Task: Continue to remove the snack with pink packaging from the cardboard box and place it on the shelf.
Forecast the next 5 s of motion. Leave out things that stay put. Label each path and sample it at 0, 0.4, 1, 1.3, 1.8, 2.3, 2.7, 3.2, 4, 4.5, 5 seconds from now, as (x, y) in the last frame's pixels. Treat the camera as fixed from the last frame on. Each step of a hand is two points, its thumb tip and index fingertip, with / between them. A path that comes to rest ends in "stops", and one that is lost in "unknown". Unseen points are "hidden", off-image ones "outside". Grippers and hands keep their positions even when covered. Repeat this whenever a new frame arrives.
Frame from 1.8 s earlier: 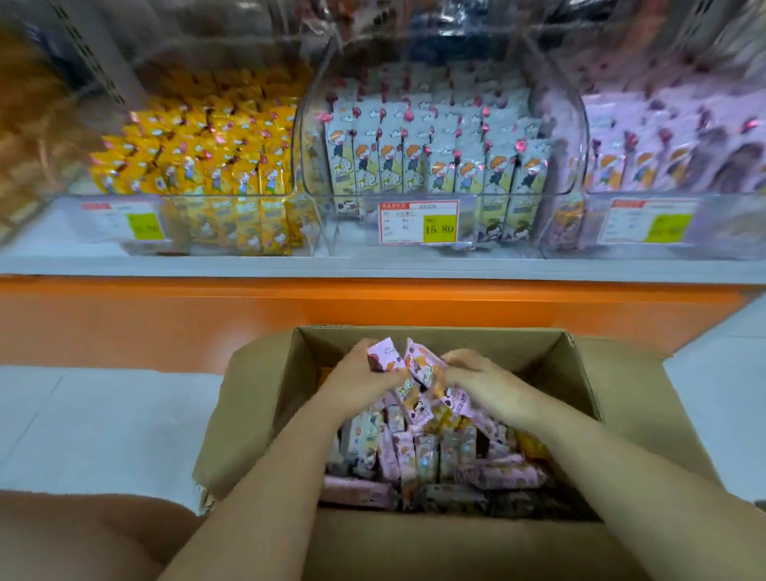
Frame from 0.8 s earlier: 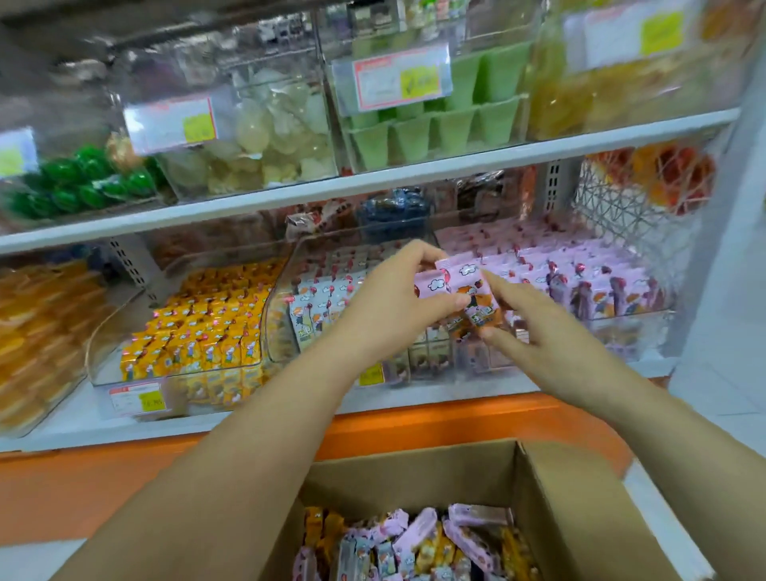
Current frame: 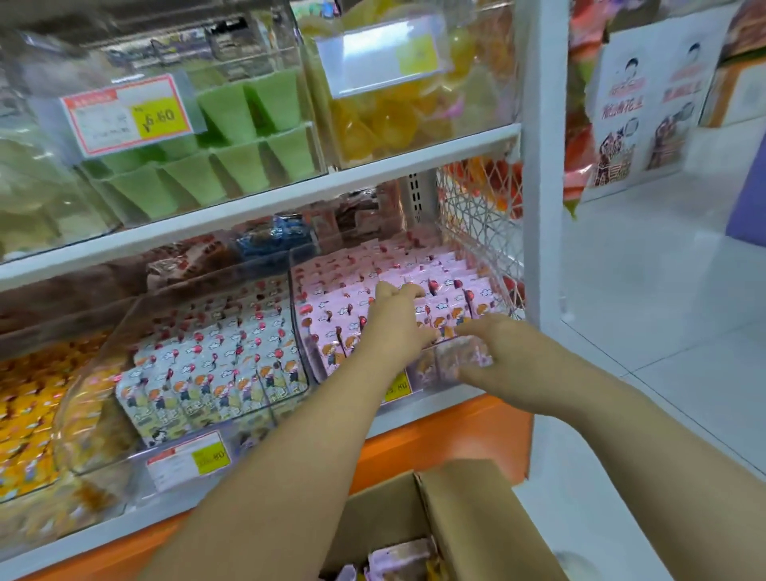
pair of pink snack packets: outside outside outside outside outside (274, 575) (236, 536) (257, 427) (355, 345) (343, 337) (344, 342)
left hand: (437, 328)/(421, 287) (359, 369)/(375, 347) outside outside outside/(305, 580) (249, 545)/(268, 548) (254, 526)/(244, 492) (253, 422)/(243, 391) (325, 378)/(330, 346) (334, 399)/(339, 359) (333, 399)/(338, 363)
right hand: (450, 358)/(444, 316) (382, 433)/(372, 414) outside outside outside outside/(277, 523) (258, 572)/(247, 475) (262, 446)/(286, 358) (371, 336)/(333, 320) (357, 345)/(337, 312) (338, 353)/(332, 313)

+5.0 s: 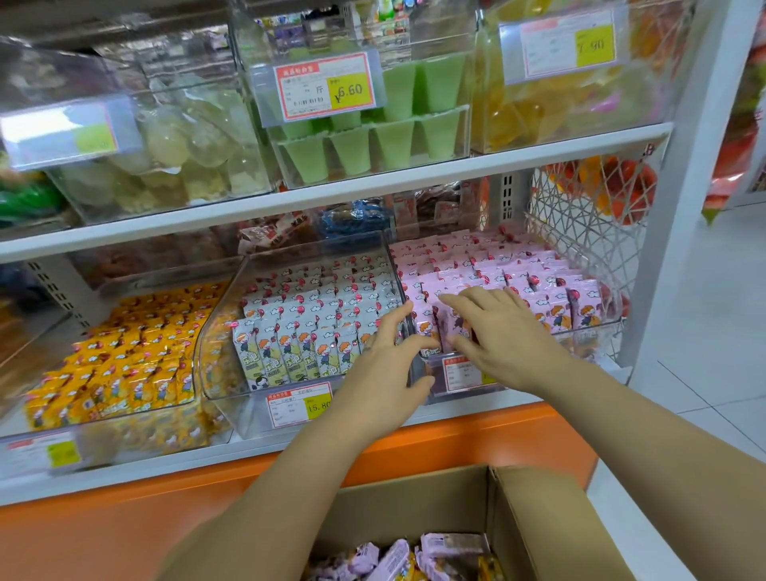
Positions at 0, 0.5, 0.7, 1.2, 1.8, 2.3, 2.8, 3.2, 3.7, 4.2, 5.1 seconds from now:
pink snack packet: (390, 561) (390, 561) (390, 561) (390, 561) (390, 561) (393, 567) (411, 575) (406, 558) (385, 453) (434, 301) (437, 333)
pink snack packet: (436, 569) (436, 569) (436, 569) (436, 569) (435, 568) (433, 570) outside (428, 550) (428, 462) (568, 275) (511, 241)
left hand: (437, 373)/(443, 341) (438, 374)/(441, 340) (437, 375)/(443, 342) (372, 462)/(390, 455) outside/(311, 574) (369, 574)/(374, 555) outside/(395, 577) (393, 556)/(388, 554) (402, 462)/(395, 439) (439, 308)/(440, 297) (453, 323)/(461, 288)
right hand: (445, 331)/(438, 293) (456, 324)/(452, 335) (456, 338)/(450, 329) (437, 472)/(427, 467) outside/(443, 570) (435, 576)/outside (434, 576)/(432, 569) (422, 543)/(426, 512) (408, 455)/(408, 420) (564, 275)/(576, 236) (509, 216)/(515, 196)

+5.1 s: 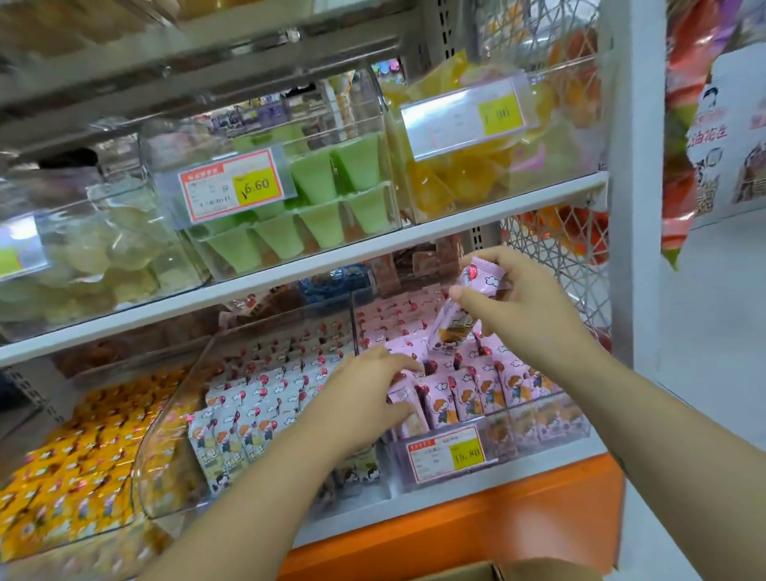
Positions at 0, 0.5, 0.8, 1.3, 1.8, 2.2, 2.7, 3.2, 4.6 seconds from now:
pink snack packet: (407, 405) (403, 406) (407, 405) (409, 406) (382, 367) (337, 347) (388, 377) (408, 382) hidden
pink snack packet: (462, 305) (444, 318) (452, 313) (429, 309) (423, 309) (402, 350) (428, 307) (434, 333) hidden
left hand: (415, 398)/(423, 357) (419, 370)/(386, 377) (400, 379)/(404, 350) (413, 392)/(421, 375) (360, 334)/(355, 346) (287, 326)/(296, 334) (398, 343)/(405, 338) (408, 362)/(405, 367) (315, 487)/(331, 469)
right hand: (451, 284)/(457, 261) (437, 296)/(443, 274) (443, 297)/(447, 276) (420, 291)/(421, 272) (420, 288)/(422, 269) (385, 350)/(386, 322) (431, 295)/(434, 275) (431, 316)/(431, 297) (401, 517)/(396, 486)

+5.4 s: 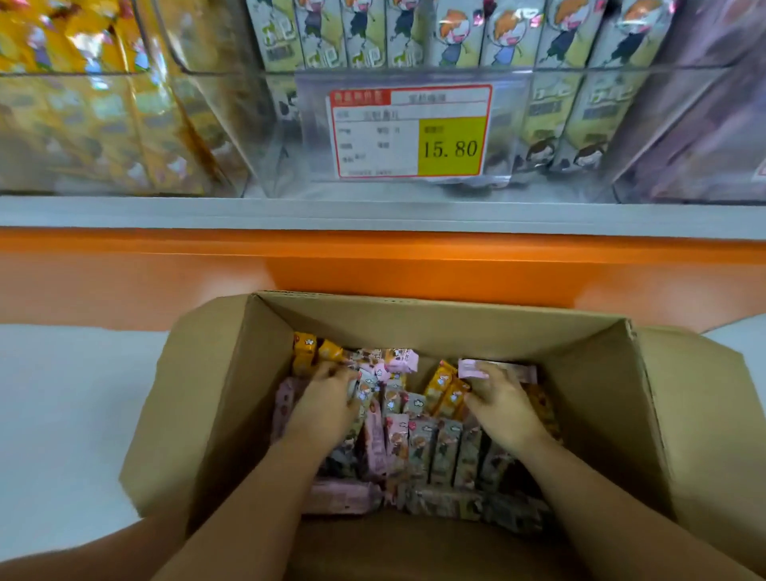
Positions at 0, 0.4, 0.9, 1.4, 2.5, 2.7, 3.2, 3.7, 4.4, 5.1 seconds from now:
pink snack packet: (497, 371) (495, 374) (490, 379) (493, 391) hidden hidden hidden hidden outside hidden
pink snack packet: (363, 361) (369, 362) (381, 367) (417, 379) hidden hidden hidden hidden outside outside
left hand: (355, 393)/(357, 366) (370, 377)/(372, 342) (371, 368)/(378, 343) (435, 361)/(426, 362) unknown
right hand: (464, 395)/(474, 367) (490, 390)/(482, 357) (468, 383)/(464, 370) (486, 399)/(481, 361) unknown

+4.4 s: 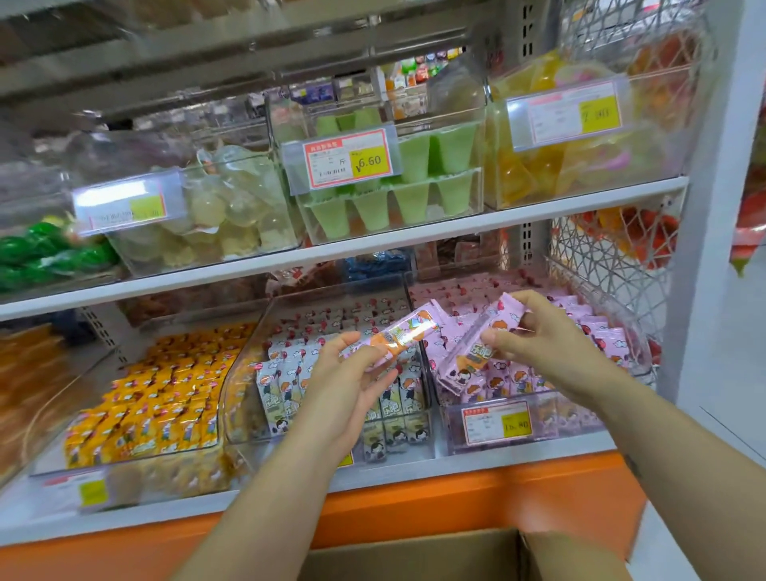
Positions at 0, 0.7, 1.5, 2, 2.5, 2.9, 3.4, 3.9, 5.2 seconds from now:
pink snack packet: (396, 337) (387, 343) (564, 310) (633, 334) (641, 344) (640, 343) (641, 340) (645, 344) (641, 352)
left hand: (385, 346)/(369, 332) (378, 353)/(364, 336) (474, 349)/(479, 334) (566, 356)/(576, 334) (588, 354)/(586, 329) (582, 347)/(587, 333) (596, 358)/(603, 341) (595, 357)/(603, 342) (625, 354)/(626, 327)
right hand: (481, 331)/(488, 312) (441, 382)/(433, 369) (553, 301)/(560, 280) (623, 327)/(613, 291) (623, 336)/(635, 325) (621, 337)/(627, 322) (627, 341)/(629, 321) (634, 349)/(645, 336) (651, 370)/(635, 339)

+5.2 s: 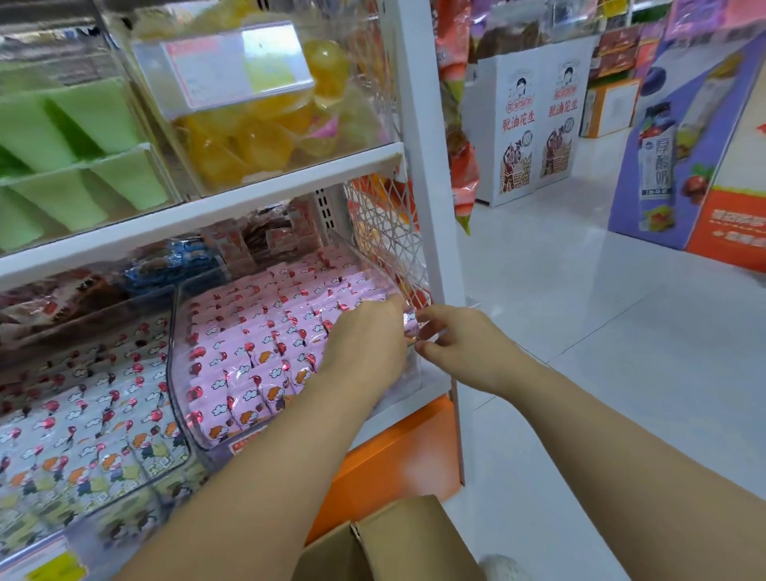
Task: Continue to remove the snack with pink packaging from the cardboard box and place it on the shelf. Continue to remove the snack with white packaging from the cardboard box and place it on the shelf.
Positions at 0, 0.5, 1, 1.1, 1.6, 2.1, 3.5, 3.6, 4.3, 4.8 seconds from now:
pink snack packet: (408, 321) (400, 327) (396, 322) (390, 325) (398, 332) (395, 329) (408, 347) (408, 347) hidden hidden
left hand: (398, 326)/(398, 298) (404, 332)/(396, 300) (407, 322)/(394, 300) (403, 330)/(387, 312) (405, 338)/(383, 332) (403, 329)/(385, 308) (236, 574)/(256, 566) outside outside outside
right hand: (418, 337)/(405, 309) (412, 334)/(405, 313) (411, 334)/(404, 315) (410, 334)/(406, 313) (410, 338)/(406, 310) (404, 335)/(411, 314) (316, 503)/(311, 473) (296, 574)/(291, 544) outside outside

